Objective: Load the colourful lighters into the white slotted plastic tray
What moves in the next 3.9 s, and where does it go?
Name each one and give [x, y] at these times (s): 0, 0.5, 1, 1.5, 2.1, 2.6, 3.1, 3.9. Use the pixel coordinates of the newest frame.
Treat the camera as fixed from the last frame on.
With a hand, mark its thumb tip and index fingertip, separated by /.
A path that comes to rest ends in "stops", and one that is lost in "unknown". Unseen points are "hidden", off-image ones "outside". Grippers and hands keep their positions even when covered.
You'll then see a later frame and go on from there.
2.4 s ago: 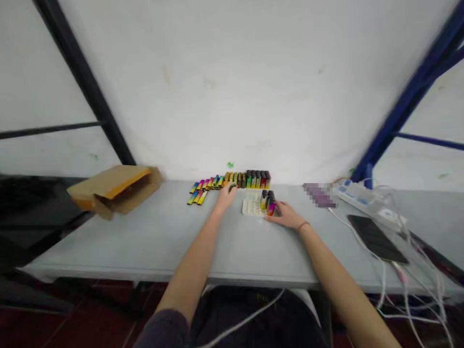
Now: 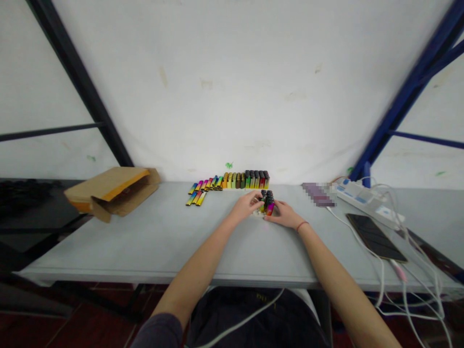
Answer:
silver and yellow lighter: [201, 199] [201, 199] [204, 195] [213, 195] [220, 190] [230, 187] [237, 190] [234, 195]
left hand: [264, 203]/[263, 199] [256, 197]/[258, 189] [205, 198]/[201, 192] [213, 199]/[213, 195] [218, 189]/[220, 191] [236, 187]/[233, 186] [241, 183]/[242, 190] [229, 187]/[235, 196]

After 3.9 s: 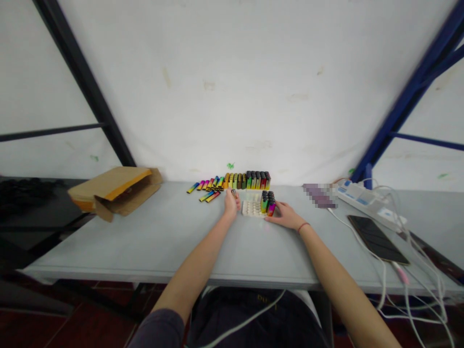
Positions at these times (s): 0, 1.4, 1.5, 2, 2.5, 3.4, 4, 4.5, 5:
silver and yellow lighter: [235, 195] [263, 205] [264, 206] stops
red and yellow lighter: [212, 197] [212, 197] [212, 197] [212, 197] [216, 194] [233, 192] [231, 194] stops
left hand: [231, 187]/[236, 196] [267, 208]/[268, 203] [267, 208]/[269, 201] [264, 205]/[268, 201] [218, 194]/[215, 193] [231, 180]/[234, 187] [228, 186]/[233, 195] unknown

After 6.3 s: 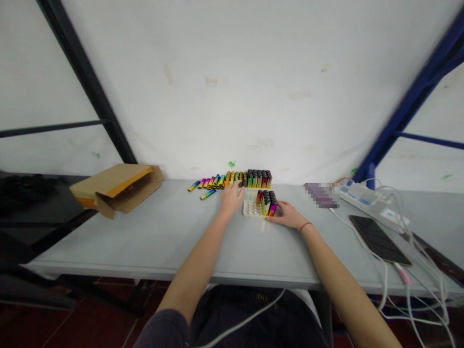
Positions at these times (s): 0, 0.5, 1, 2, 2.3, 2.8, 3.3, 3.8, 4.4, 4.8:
blue and yellow lighter: [207, 194] [217, 193] [228, 187] [232, 190] [228, 187] [229, 185] [253, 193] [257, 197] stops
left hand: [242, 189]/[242, 182] [219, 195]/[216, 190] [233, 183]/[232, 183] [235, 188]/[237, 191] [231, 187]/[234, 189] [234, 184]/[232, 182] [255, 195]/[255, 188] [259, 200]/[259, 193] [260, 197]/[262, 194] [211, 181]/[213, 177]

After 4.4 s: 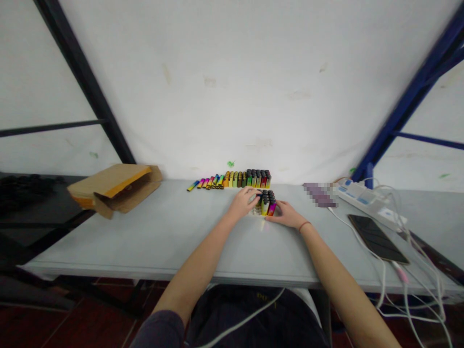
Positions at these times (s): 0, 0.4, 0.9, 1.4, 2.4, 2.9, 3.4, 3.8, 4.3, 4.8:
magenta and yellow lighter: [215, 181] [211, 181] [208, 182] [205, 189] [223, 198] [232, 194] [232, 195] stops
red and yellow lighter: [210, 182] hidden hidden hidden [218, 193] [217, 198] stops
purple and orange lighter: [205, 183] [203, 183] [200, 184] [197, 185] [213, 192] [212, 197] stops
pink, blue and yellow lighter: [200, 183] [198, 181] [196, 180] [192, 185] [208, 192] [207, 197] stops
blue and yellow lighter: [192, 186] [191, 186] [190, 183] [185, 189] [203, 195] stops
left hand: [259, 197]/[261, 194] [211, 181]/[212, 177] [208, 185]/[211, 182] [204, 191]/[208, 188] [227, 202]/[224, 197] [234, 194]/[235, 197] unknown

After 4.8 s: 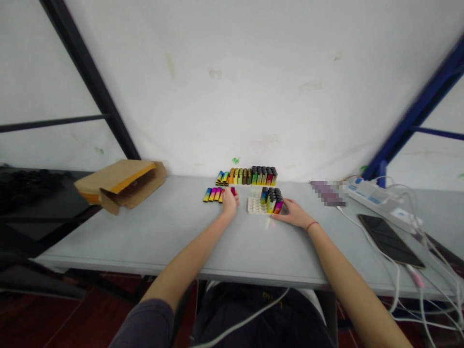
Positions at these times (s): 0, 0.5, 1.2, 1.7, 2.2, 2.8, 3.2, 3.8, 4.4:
magenta and yellow lighter: [233, 192] [262, 198] stops
red and yellow lighter: [222, 195] [222, 195] [222, 195] [238, 195] [238, 191] [235, 194] [234, 193] [232, 193] [259, 197]
left hand: [230, 186]/[234, 193] [265, 196]/[266, 193] [260, 198]/[262, 190] [237, 196]/[236, 196] [242, 191]/[241, 192] [232, 183]/[236, 196] unknown

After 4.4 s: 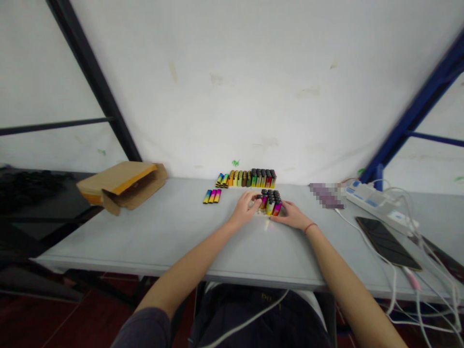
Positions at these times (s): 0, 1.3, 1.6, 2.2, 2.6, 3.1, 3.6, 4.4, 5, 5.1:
purple and orange lighter: [217, 195] [227, 193] [238, 197] [234, 196] [233, 196] [233, 197] [233, 196] [231, 188] [259, 203] [260, 205]
left hand: [260, 200]/[261, 196] [231, 197]/[227, 198] [239, 199]/[238, 199] [232, 183]/[238, 188] [233, 186]/[236, 189] [236, 189]/[236, 192] [236, 189]/[237, 190] [239, 185]/[236, 185] [263, 205]/[265, 199] [263, 205]/[266, 199]

